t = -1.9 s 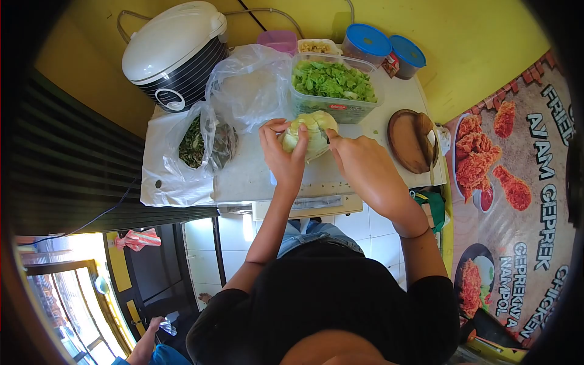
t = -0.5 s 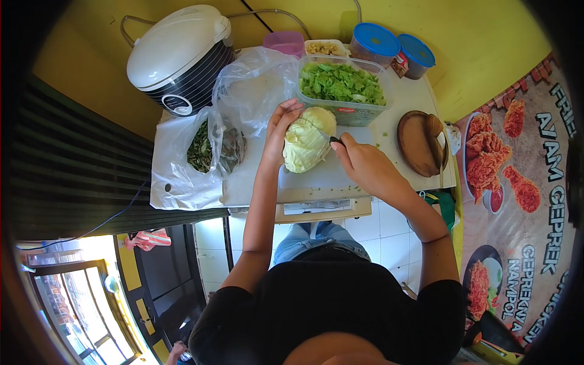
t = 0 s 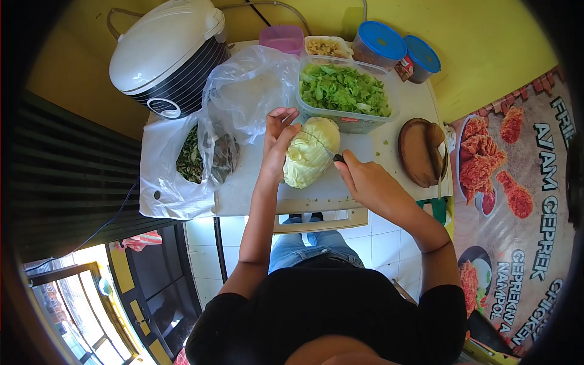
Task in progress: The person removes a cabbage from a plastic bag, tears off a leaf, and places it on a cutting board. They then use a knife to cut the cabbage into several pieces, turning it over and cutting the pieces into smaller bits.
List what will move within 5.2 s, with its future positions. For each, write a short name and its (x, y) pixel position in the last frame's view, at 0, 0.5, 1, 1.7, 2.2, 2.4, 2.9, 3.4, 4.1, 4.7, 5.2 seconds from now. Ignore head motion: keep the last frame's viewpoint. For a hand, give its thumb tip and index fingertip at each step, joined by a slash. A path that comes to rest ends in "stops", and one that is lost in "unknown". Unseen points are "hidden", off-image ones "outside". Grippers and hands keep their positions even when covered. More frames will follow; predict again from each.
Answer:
pale green cabbage: (311, 152) (313, 154) (310, 168) (317, 171) (313, 170) (313, 169) (319, 173) (314, 167) (315, 166) (325, 167) hidden
black-handled kitchen knife: (336, 157) (337, 157) (333, 170) (342, 178) (336, 177) (336, 175) (343, 180) (337, 170) (333, 172) (346, 168) (344, 161)
left hand: (296, 126)/(287, 107) (296, 129)/(286, 113) (293, 142)/(293, 123) (290, 153)/(284, 130) (292, 136)/(300, 127) (291, 137)/(304, 128) (309, 147)/(312, 132) (289, 143)/(278, 132) (320, 173)/(311, 155) (333, 175)/(326, 157) unknown
right hand: (337, 167)/(346, 166) (339, 168)/(345, 169) (337, 179)/(343, 180) (346, 187)/(347, 184) (341, 182)/(344, 185) (341, 182)/(344, 185) (347, 185)/(345, 184) (340, 177)/(347, 182) (340, 185)/(343, 170) (346, 176)/(355, 161) (340, 169)/(353, 155)

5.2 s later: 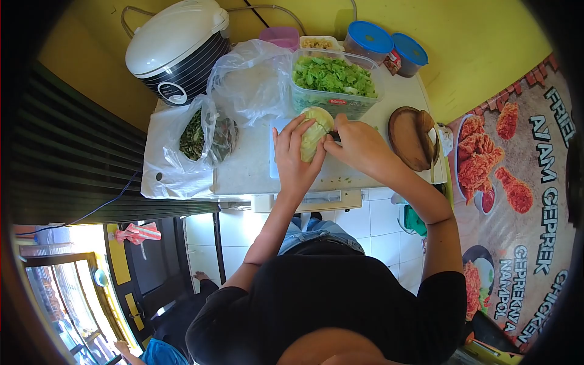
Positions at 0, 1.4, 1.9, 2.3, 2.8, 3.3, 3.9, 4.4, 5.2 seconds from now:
pale green cabbage: hidden (307, 129) (306, 128) (300, 127) (302, 138) (302, 142) (302, 139) (306, 127) (306, 126)
black-handled kitchen knife: (332, 134) (329, 133) (327, 139) (322, 145) stops
right hand: (328, 141)/(341, 129) (329, 139)/(340, 140) (327, 145)/(341, 151) (320, 152)/(333, 155) (324, 151)/(337, 155) (318, 148)/(332, 158) (320, 150)/(326, 155) (320, 144)/(325, 148) (326, 152)/(337, 154)

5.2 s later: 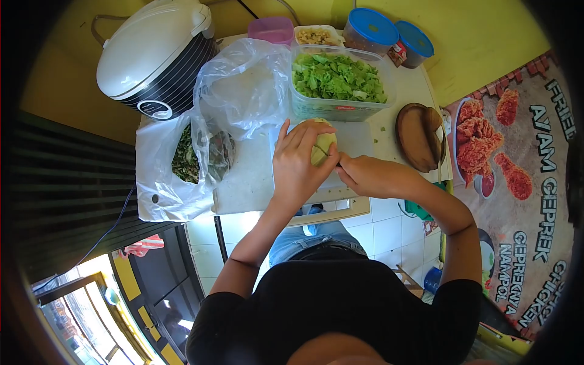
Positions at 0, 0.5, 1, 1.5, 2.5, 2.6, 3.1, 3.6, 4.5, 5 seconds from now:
pale green cabbage: (315, 144) (319, 150) (322, 148) (322, 148) (322, 151) (323, 150) (326, 150) (333, 155) (329, 155) (311, 151)
black-handled kitchen knife: (335, 162) (339, 164) (334, 163) (335, 168) (334, 163) (335, 164) (336, 165) (342, 170) (351, 157) (340, 164)
left hand: (330, 146)/(328, 131) (334, 147)/(332, 130) (337, 148)/(337, 129) (337, 152)/(338, 131) (336, 151)/(332, 137) (336, 151)/(332, 137) (338, 152)/(333, 141) (350, 156)/(344, 146) (339, 173)/(307, 153) (324, 170)/(279, 148)
right hand: (338, 171)/(347, 170) (335, 174)/(338, 173) (334, 175)/(345, 174) (329, 178)/(333, 161) (335, 174)/(342, 170) (335, 174)/(342, 170) (337, 175)/(346, 171) (343, 179)/(349, 176) (352, 165)/(355, 171) (347, 178)/(341, 170)

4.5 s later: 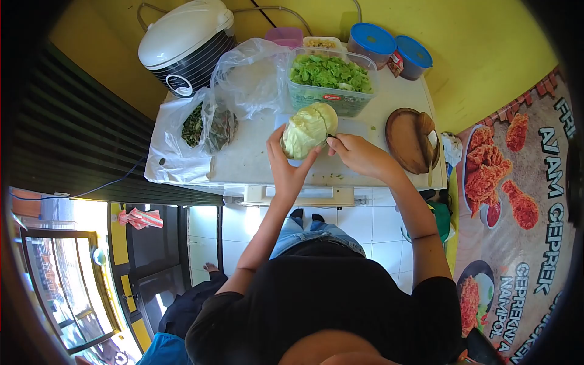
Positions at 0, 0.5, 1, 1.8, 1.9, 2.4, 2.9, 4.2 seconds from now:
pale green cabbage: (308, 130) (294, 126) (312, 137) (295, 125) (294, 126) (291, 123) (291, 123) (306, 127)
black-handled kitchen knife: (329, 136) (311, 131) (316, 97) (322, 94) (321, 117) (327, 135) (322, 140) (341, 159)
left hand: (317, 149)/(289, 126) (303, 145)/(268, 121) (311, 160)/(286, 128) (296, 136)/(268, 112) (294, 134)/(267, 113) (290, 131)/(265, 115) (295, 133)/(266, 115) (314, 125)/(311, 107)
right hand: (328, 142)/(334, 152) (315, 143)/(312, 137) (315, 66)/(321, 99) (349, 119)/(337, 102) (348, 140)/(337, 122) (338, 155)/(332, 129) (335, 158)/(327, 131) (342, 167)/(352, 171)

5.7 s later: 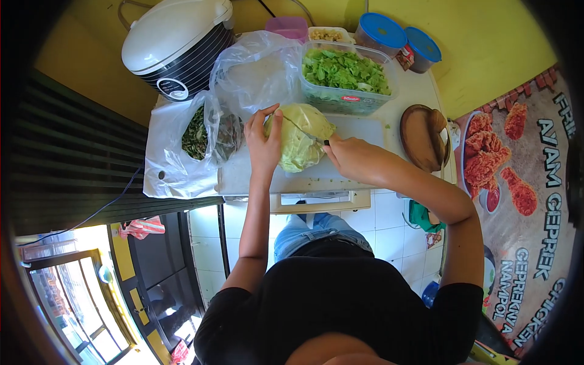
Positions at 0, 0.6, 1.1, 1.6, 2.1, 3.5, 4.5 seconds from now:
pale green cabbage: (300, 137) (296, 137) (300, 144) (302, 142) (301, 142) (303, 145) (305, 153)
black-handled kitchen knife: (325, 142) (316, 149) (327, 151) (328, 157) (323, 158) (330, 163) (334, 162)
left hand: (279, 114)/(278, 108) (267, 117)/(269, 110) (280, 123)/(275, 117) (286, 121)/(287, 112) (288, 126)/(286, 113) (294, 127)/(287, 114) (315, 176)/(281, 138)
right hand: (324, 149)/(337, 154) (315, 157)/(325, 158) (332, 158)/(339, 162) (331, 165)/(341, 166) (326, 167)/(328, 159) (332, 172)/(334, 163) (338, 167)/(344, 175)

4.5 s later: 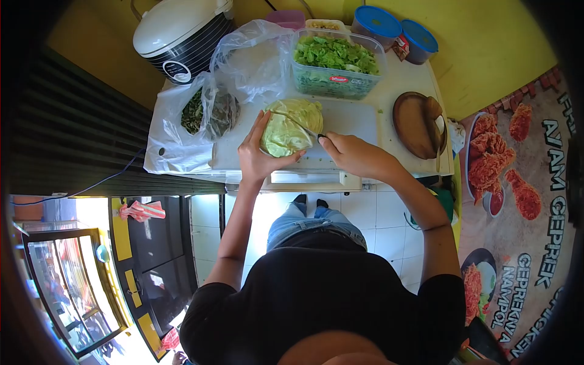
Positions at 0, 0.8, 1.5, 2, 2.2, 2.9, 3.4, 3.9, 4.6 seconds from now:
pale green cabbage: (291, 128) (283, 129) (282, 121) (289, 122) (284, 120) (277, 110) (259, 95) stops
black-handled kitchen knife: (318, 136) (305, 144) (309, 112) (317, 114) (325, 122) (314, 122) (287, 85) (287, 82) (282, 87)
left hand: (301, 151)/(269, 113) (294, 157)/(255, 120) (297, 133)/(260, 108) (304, 140)/(275, 124) (298, 136)/(269, 122) (289, 127)/(260, 114) (265, 96)/(246, 94) (269, 92)/(249, 91) (266, 89)/(248, 88)
right hand: (321, 139)/(329, 151) (307, 151)/(316, 151) (299, 108)/(321, 124) (320, 116)/(343, 132) (330, 129)/(352, 142) (315, 129)/(332, 136) (288, 93)/(309, 101) (287, 90)/(309, 98) (280, 92)/(295, 104)

